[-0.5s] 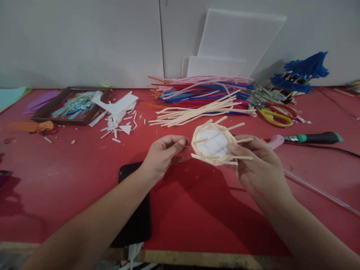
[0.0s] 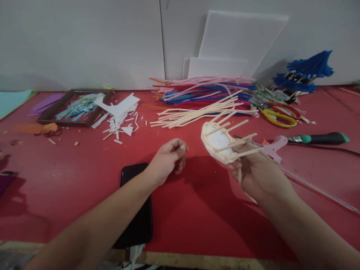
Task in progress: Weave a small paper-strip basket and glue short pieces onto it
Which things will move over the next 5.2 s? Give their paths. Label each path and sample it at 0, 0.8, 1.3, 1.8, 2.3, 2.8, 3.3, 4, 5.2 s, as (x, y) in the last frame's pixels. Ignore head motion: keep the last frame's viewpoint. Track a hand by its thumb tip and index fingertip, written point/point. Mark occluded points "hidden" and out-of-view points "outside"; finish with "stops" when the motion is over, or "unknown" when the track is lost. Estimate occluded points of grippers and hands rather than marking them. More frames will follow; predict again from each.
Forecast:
small cream woven basket with white base: (220, 143) (213, 146) (210, 140) (199, 143) (188, 136) (191, 138) (198, 142) stops
left hand: (194, 145)/(183, 153) (195, 143)/(187, 154) (213, 179)/(213, 157) (214, 167)/(202, 145) (201, 149)/(192, 142) (201, 152)/(194, 147) (208, 160)/(201, 147) (203, 159)/(199, 149) (205, 158)/(197, 148)
right hand: (228, 146)/(237, 146) (224, 150)/(231, 147) (220, 150)/(231, 149) (210, 155)/(217, 159) (216, 168)/(211, 162) (227, 151)/(232, 147) (209, 164)/(216, 157) (216, 161)/(206, 161) (208, 162)/(212, 165)

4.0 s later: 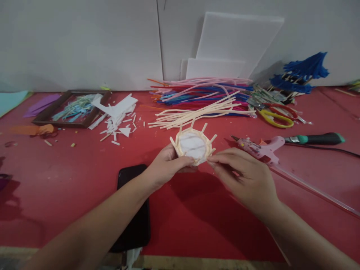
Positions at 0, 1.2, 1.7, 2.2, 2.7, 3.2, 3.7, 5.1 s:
small cream woven basket with white base: (193, 146) (195, 145) (194, 147) (195, 147) (196, 150) (196, 150) (197, 155) (195, 152)
left hand: (201, 161)/(197, 150) (203, 159)/(195, 149) (199, 163)/(196, 149) (200, 163)/(195, 146) (199, 164)/(198, 147) (201, 166)/(201, 150) (202, 173)/(201, 153) (207, 173)/(204, 160)
right hand: (213, 162)/(204, 163) (206, 163)/(209, 166) (211, 163)/(207, 161) (212, 163)/(210, 163) (211, 166)/(205, 167) (211, 167)/(207, 172) (212, 171)/(207, 175) (212, 165)/(211, 166)

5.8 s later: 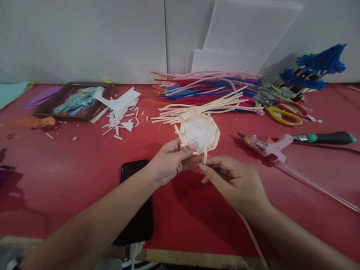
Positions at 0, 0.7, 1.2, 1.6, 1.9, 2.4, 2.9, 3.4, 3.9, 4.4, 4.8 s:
small cream woven basket with white base: (199, 133) (189, 126) (188, 129) (183, 129) (179, 129) (182, 130) (182, 131) (181, 129) (183, 128) (187, 129) (189, 129)
pink hot glue gun: (269, 148) (262, 145) (252, 152) (239, 160) (228, 166) (218, 163) (218, 163) (221, 164) (221, 164) (242, 163) (242, 165)
left hand: (199, 147)/(196, 145) (188, 140)/(186, 140) (188, 139)/(188, 140) (184, 138)/(183, 138) (182, 138)/(181, 137) (183, 137)/(184, 138) (183, 137)/(185, 138) (180, 137)/(182, 138) (180, 139)/(182, 138) (182, 142)/(184, 138) (184, 141)/(186, 139)
right hand: (203, 166)/(201, 167) (269, 144)/(256, 135) unknown

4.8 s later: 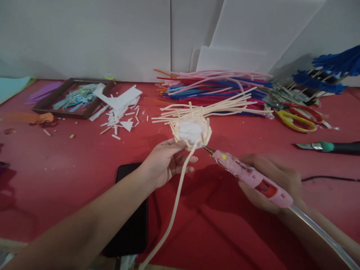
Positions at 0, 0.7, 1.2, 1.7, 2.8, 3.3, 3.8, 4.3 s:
small cream woven basket with white base: (191, 132) (193, 134) (195, 135) (197, 135) (199, 136) (204, 141) (209, 149) (210, 151)
pink hot glue gun: (250, 177) (262, 175) (266, 173) (273, 164) (241, 155) stops
left hand: (185, 144)/(187, 142) (186, 146)/(188, 145) (187, 147)/(188, 146) (188, 149)/(188, 147) (193, 147)/(194, 148) (204, 153)/(200, 155) (214, 162)/(206, 160) (210, 158)/(199, 159)
right hand: (244, 173)/(238, 171) (249, 172)/(252, 176) (253, 171)/(257, 176) (252, 164)/(257, 164) (216, 175)/(219, 182) (230, 177)/(223, 175) (228, 180)/(221, 184) (230, 176)/(229, 180)

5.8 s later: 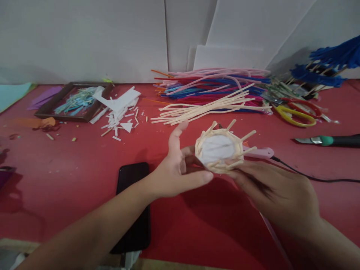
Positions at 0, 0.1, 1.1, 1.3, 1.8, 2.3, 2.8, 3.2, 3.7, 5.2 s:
small cream woven basket with white base: (218, 151) (217, 152) (220, 147) (229, 141) (223, 144) (223, 144) (235, 139) (249, 131) (213, 152) (259, 130)
left hand: (214, 173)/(197, 124) (220, 179)/(205, 131) (219, 177)/(205, 148) (211, 158)/(198, 154) (211, 160)/(189, 160) (212, 159)/(209, 146) (211, 167)/(208, 172) (195, 139)/(183, 143) (224, 174)/(211, 159) (210, 162)/(197, 163)
right hand: (233, 171)/(224, 169) (228, 172)/(221, 170) (228, 165)/(223, 165) (235, 161)/(231, 158) (235, 161)/(231, 161) (233, 160)/(230, 162) (251, 154)/(251, 152) (271, 143)/(273, 159) (224, 164)/(223, 164) (272, 148)/(276, 151)

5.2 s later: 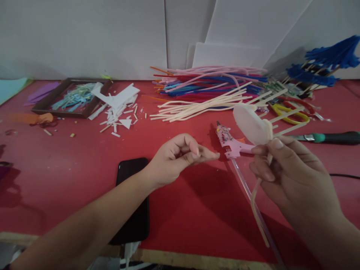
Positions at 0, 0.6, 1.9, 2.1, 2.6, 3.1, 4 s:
small cream woven basket with white base: (254, 124) (249, 127) (250, 130) (252, 130) (250, 129) (250, 130) (247, 132)
left hand: (207, 155)/(194, 156) (188, 137)/(188, 135) (199, 168)/(195, 140) (182, 135)/(171, 117) (174, 152)/(168, 129) (147, 121)/(154, 98) (178, 134)/(173, 120)
right hand: (266, 141)/(270, 144) (259, 142)/(263, 145) (265, 144)/(262, 148) (269, 142)/(264, 147) (265, 143)/(262, 146) (266, 145)/(259, 147) (263, 144)/(258, 148)

